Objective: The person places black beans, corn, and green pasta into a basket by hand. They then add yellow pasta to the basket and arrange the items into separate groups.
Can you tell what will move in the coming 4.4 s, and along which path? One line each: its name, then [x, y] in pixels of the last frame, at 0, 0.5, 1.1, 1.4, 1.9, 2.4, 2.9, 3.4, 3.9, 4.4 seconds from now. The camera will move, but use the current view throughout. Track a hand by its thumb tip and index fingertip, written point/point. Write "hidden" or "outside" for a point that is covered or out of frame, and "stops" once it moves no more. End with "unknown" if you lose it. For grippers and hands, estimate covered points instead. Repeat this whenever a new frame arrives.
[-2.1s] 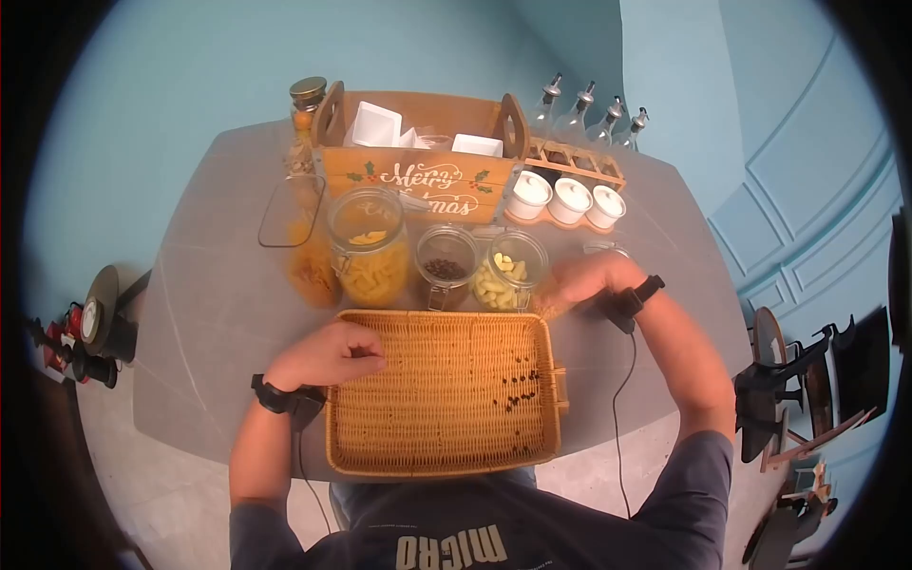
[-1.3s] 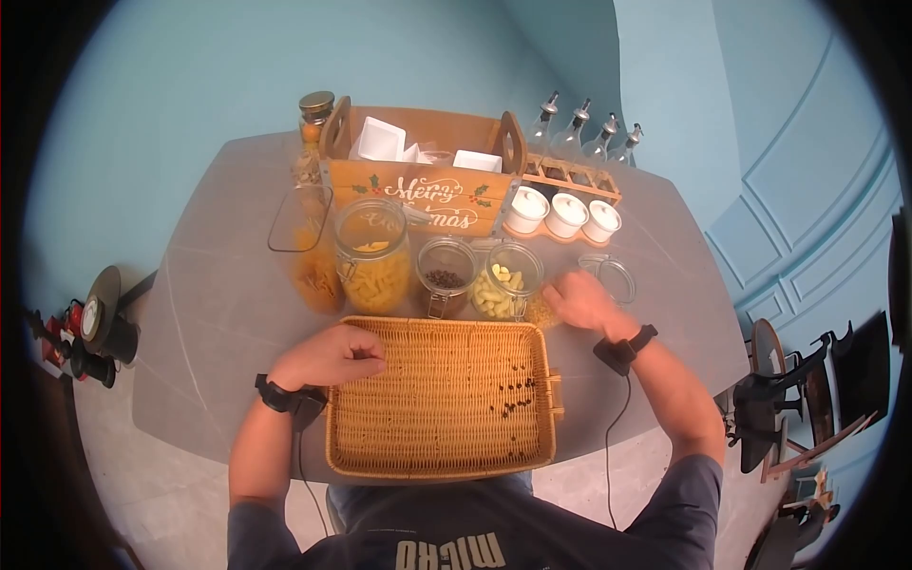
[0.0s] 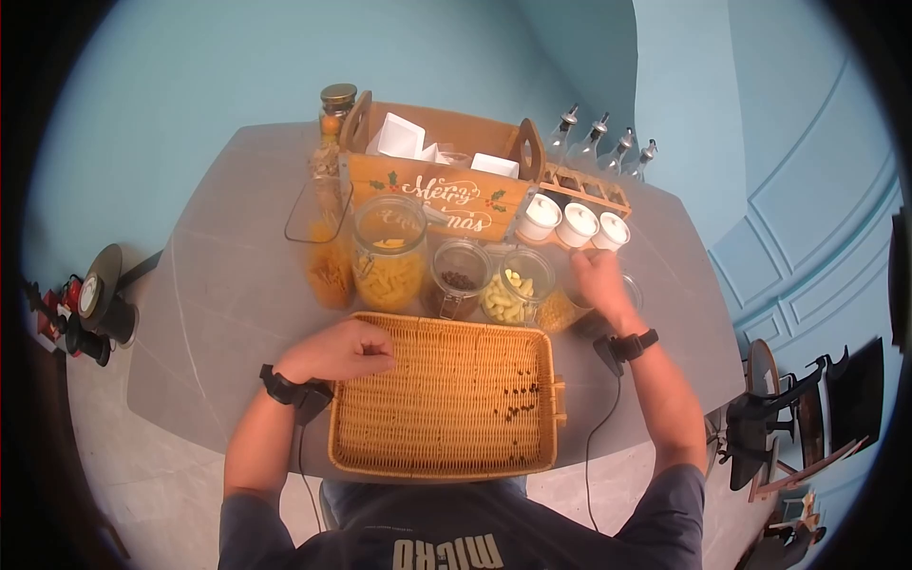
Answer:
handful of corn kernels: [587, 271] [509, 351] [461, 408] stops
right hand: [574, 252]/[582, 276] [492, 320]/[516, 344] [443, 347]/[466, 373] [450, 331]/[480, 364] [447, 346]/[468, 373] [447, 348]/[467, 376] [476, 326]/[492, 367] [441, 375]/[464, 388] [591, 245]/[597, 281] [571, 281]/[579, 288]

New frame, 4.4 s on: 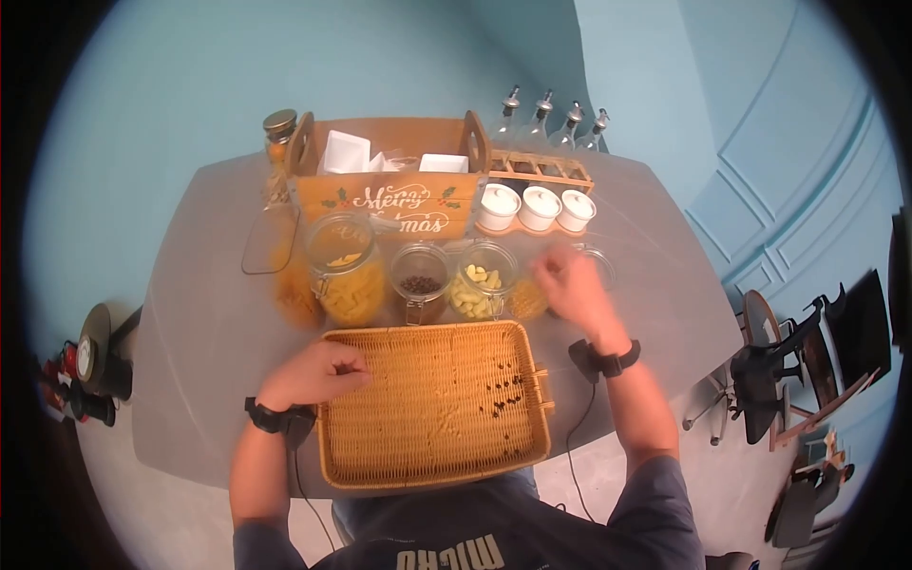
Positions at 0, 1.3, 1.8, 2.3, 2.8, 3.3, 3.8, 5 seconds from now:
clear cup of corn kernels: [530, 294] [537, 250] [536, 251] [534, 253] [534, 253] [534, 253] [528, 263] [526, 294]
right hand: [532, 266]/[542, 272] [516, 227]/[481, 243] [509, 228]/[479, 243] [532, 278]/[517, 304] [519, 275]/[522, 302] [551, 181]/[542, 217] [539, 255]/[538, 253] [572, 270]/[580, 246]

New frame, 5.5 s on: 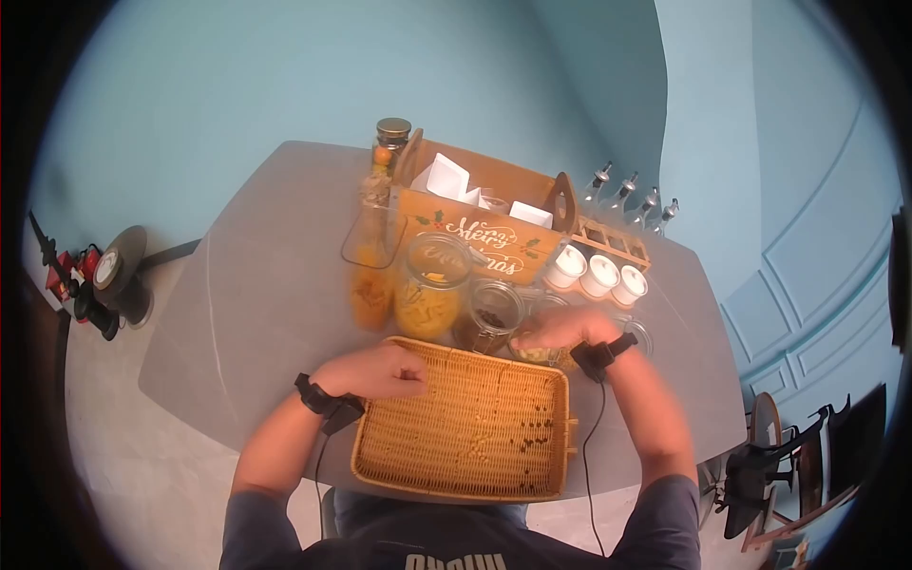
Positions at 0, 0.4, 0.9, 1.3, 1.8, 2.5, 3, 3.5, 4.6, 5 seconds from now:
handful of green pasta: hidden hidden [551, 309] [508, 379] [402, 387] [395, 374] stops
handful of green pasta: hidden hidden hidden hidden hidden hidden hidden [549, 319] [413, 396] [403, 392]
left hand: [423, 390]/[416, 387] [424, 390]/[417, 387] [423, 391]/[416, 388] [417, 376]/[408, 377] [388, 333]/[385, 337] [395, 340]/[389, 344] [399, 346]/[393, 349] [402, 347]/[392, 351] [393, 336]/[388, 341] [396, 340]/[390, 345]
right hand: [511, 341]/[526, 340] [524, 319]/[539, 325] [537, 291]/[550, 305] [472, 346]/[493, 367] [401, 335]/[386, 350] [481, 351]/[492, 349] [501, 319]/[531, 349] [527, 292]/[547, 326] [403, 352]/[409, 373] [429, 437]/[419, 421]

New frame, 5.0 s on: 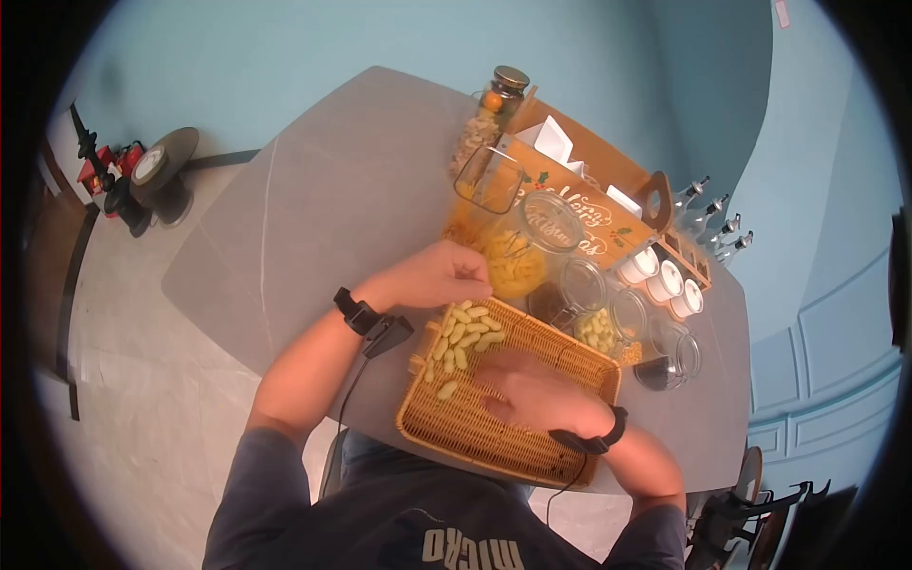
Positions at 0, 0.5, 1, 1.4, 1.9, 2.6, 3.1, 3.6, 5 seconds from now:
handful of green pasta: hidden hidden hidden hidden [629, 319] [486, 344] stops
right hand: [489, 402]/[481, 383] [612, 316]/[614, 317] [596, 348]/[604, 345] [598, 317]/[616, 330] [618, 293]/[624, 318] [494, 329]/[494, 339] [480, 422]/[473, 404] [457, 435]/[438, 411] [556, 326]/[565, 323]

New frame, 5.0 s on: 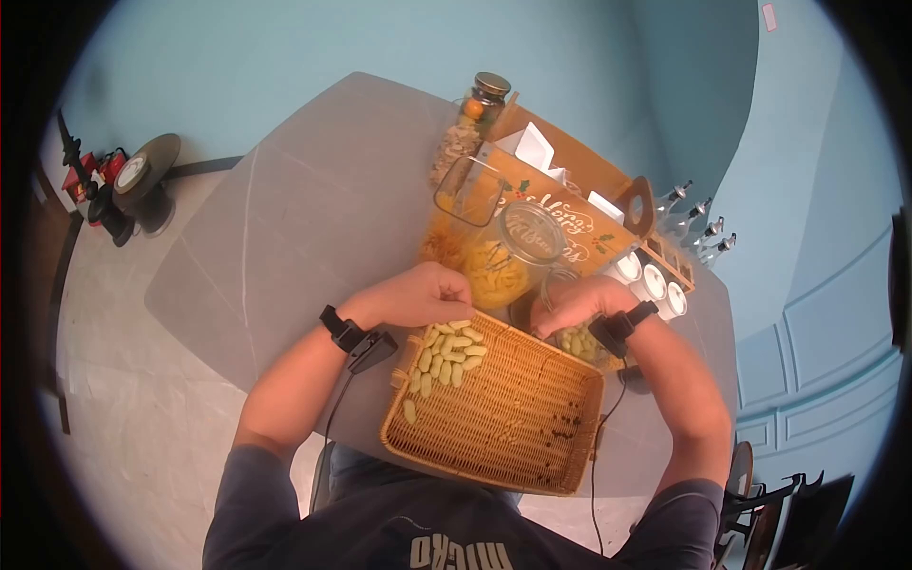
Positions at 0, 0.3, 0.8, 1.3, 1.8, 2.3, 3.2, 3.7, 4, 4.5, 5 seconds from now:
handful of dark brown beans: hidden hidden hidden [557, 306] [586, 368] [553, 384] [543, 398] stops
left hand: [470, 315]/[459, 317] [470, 313]/[458, 316] [470, 311]/[458, 315] [470, 311]/[458, 314] [470, 311]/[461, 315] [472, 313]/[462, 317] [470, 314]/[463, 319] [471, 320]/[464, 322] [485, 332]/[481, 325] [581, 261]/[586, 225] [581, 257]/[550, 236]
right hand: [539, 335]/[548, 332] [538, 327]/[555, 322] [541, 323]/[568, 320] [540, 284]/[557, 310] [613, 302]/[605, 359] [577, 339]/[565, 378] [647, 357]/[630, 401] [595, 412]/[610, 428] [611, 406]/[616, 425] [621, 406]/[615, 431] [629, 399]/[619, 424]

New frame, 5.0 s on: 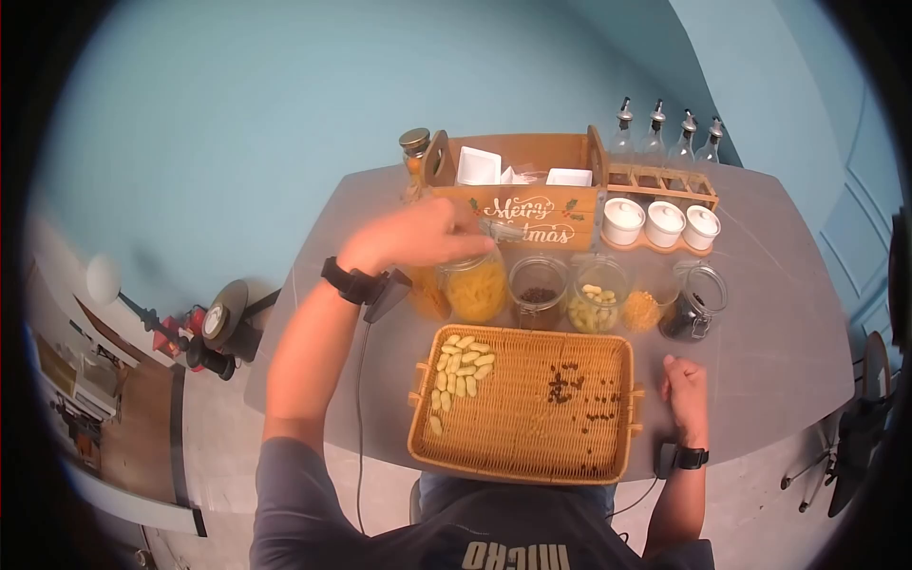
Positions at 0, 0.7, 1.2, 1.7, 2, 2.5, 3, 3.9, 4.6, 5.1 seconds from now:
handful of yellow penne pasta: hidden hidden hidden hidden hidden hidden hidden [460, 379] [449, 437] [446, 434]
left hand: [485, 246]/[465, 241] [428, 252]/[421, 224] [398, 271]/[395, 251] [394, 273]/[396, 270] stops
right hand: [668, 355]/[667, 387] [657, 363]/[665, 384] [439, 286]/[450, 259] [459, 302]/[459, 281] [432, 304]/[444, 291] [445, 295]/[480, 286] [414, 269]/[463, 261] [439, 358]/[459, 384] [424, 393]/[453, 435] [442, 276]/[460, 255]

